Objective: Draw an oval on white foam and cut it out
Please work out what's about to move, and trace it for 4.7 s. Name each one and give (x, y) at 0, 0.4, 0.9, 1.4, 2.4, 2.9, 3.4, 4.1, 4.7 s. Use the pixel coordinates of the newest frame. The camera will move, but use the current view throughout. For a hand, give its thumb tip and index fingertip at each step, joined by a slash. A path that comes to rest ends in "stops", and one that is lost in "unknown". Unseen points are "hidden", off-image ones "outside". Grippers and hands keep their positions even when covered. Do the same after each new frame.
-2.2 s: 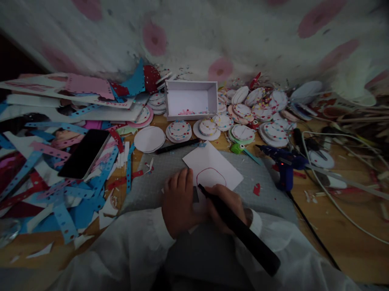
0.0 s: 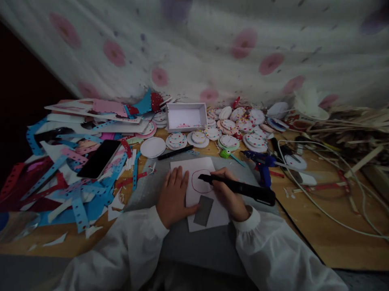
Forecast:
white foam sheet with red oval: (201, 192) (199, 185) (199, 184) (200, 186) (201, 188) (203, 187) (201, 190) (200, 186) (201, 186)
black craft knife: (237, 188) (228, 202) (224, 208) (227, 207) (235, 206) (239, 192) (234, 194) (226, 196) (221, 205)
left hand: (199, 205)/(190, 173) (200, 199)/(190, 167) (200, 197)/(190, 167) (199, 199)/(191, 167) (194, 202)/(195, 167) (194, 201)/(194, 166) (203, 199)/(186, 174) (202, 196)/(194, 165) (201, 195)/(194, 165)
right hand: (214, 180)/(213, 177) (205, 188)/(204, 183) (203, 192)/(200, 187) (206, 193)/(201, 189) (212, 197)/(203, 193) (218, 190)/(212, 188) unknown

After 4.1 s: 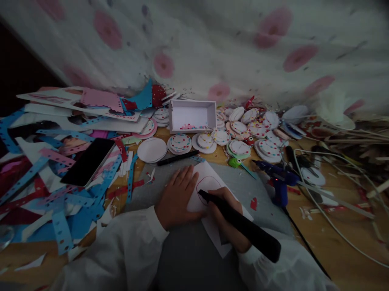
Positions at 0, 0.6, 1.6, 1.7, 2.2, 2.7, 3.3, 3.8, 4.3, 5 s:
white foam sheet with red oval: (205, 202) (206, 202) (208, 203) (208, 203) (215, 206) (216, 201) (217, 202) (217, 204) (213, 204) (216, 203)
black craft knife: (239, 221) (234, 235) (264, 218) (277, 212) (252, 218) (239, 231) (235, 238) (238, 236) (247, 215) (241, 228)
left hand: (207, 214)/(199, 175) (206, 212)/(199, 175) (208, 213)/(197, 174) (208, 211)/(195, 174) (209, 224)/(199, 179) stops
right hand: (212, 203)/(211, 199) (210, 210)/(204, 207) (229, 206)/(224, 201) (240, 197)/(236, 191) (225, 199)/(223, 194) (214, 208)/(209, 203) (212, 213)/(207, 210) (213, 212)/(210, 210) (221, 199)/(219, 196) (216, 211)/(213, 207)

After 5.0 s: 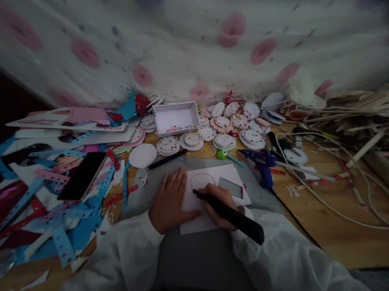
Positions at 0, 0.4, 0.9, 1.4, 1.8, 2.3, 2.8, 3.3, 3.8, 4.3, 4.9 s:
white foam sheet with red oval: (208, 196) (209, 196) (208, 197) (209, 197) (209, 197) (209, 196) (185, 212) (194, 215) (189, 213) stops
black craft knife: (229, 213) (225, 223) (233, 224) (231, 225) (228, 229) (237, 244) (274, 194) (234, 184) (231, 191) (228, 200) (226, 204)
right hand: (205, 202)/(202, 199) (203, 207)/(200, 203) (207, 205)/(203, 203) (205, 205)/(202, 202) (204, 209)/(200, 208) (211, 215)/(203, 215) (238, 177)/(236, 171) (208, 177)/(208, 169) (206, 186)/(202, 183) (205, 193)/(197, 188) (204, 194)/(196, 191)

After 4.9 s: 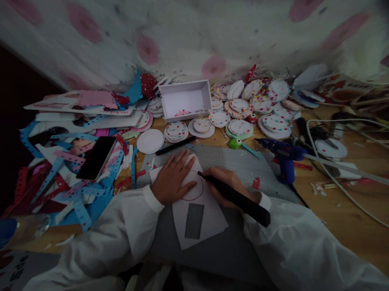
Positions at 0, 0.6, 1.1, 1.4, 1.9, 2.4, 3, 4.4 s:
white foam sheet with red oval: (193, 200) (194, 199) (195, 198) (195, 199) (196, 199) (197, 198) (195, 197) (186, 212)
black craft knife: (235, 196) (240, 203) (242, 189) (239, 212) (243, 221) (239, 231) (259, 219) (240, 176)
right hand: (210, 184)/(203, 180) (213, 189)/(207, 185) (214, 184)/(209, 182) (214, 194)/(208, 189) (216, 199)/(213, 193) (216, 203)/(213, 198) (241, 189)/(234, 178) (211, 197)/(208, 199)

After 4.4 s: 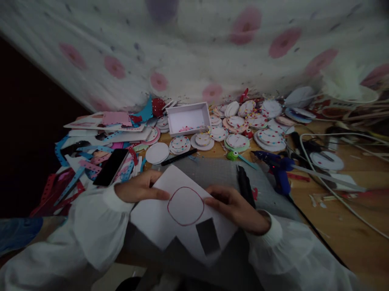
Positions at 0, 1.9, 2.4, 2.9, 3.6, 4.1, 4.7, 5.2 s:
white foam sheet with red oval: (185, 215) (190, 207) stops
smartphone: (111, 167) hidden (116, 160) (119, 162) (125, 165) stops
right hand: (205, 199)/(205, 203) (225, 193)/(214, 182) (224, 197)/(213, 189) stops

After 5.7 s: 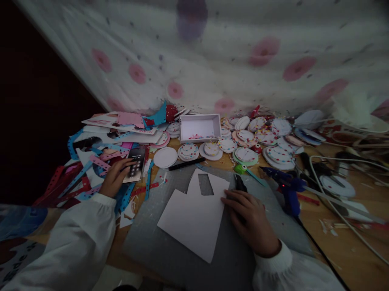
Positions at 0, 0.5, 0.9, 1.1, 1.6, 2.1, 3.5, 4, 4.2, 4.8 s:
white foam sheet with red oval: (195, 216) (195, 216) (197, 215) (196, 214) (194, 211) (197, 201) (191, 211) (196, 215) (198, 217) (186, 204)
black craft knife: (242, 193) (242, 193) (243, 198) (243, 197) (250, 196) (260, 209) (246, 210) (244, 205) (243, 202) (259, 199)
right hand: (233, 208)/(220, 200) (234, 208)/(222, 198) (240, 204)/(233, 190) (239, 202)/(246, 185) (253, 202)/(255, 184) (256, 201)/(261, 190) (229, 204)/(232, 197) unknown

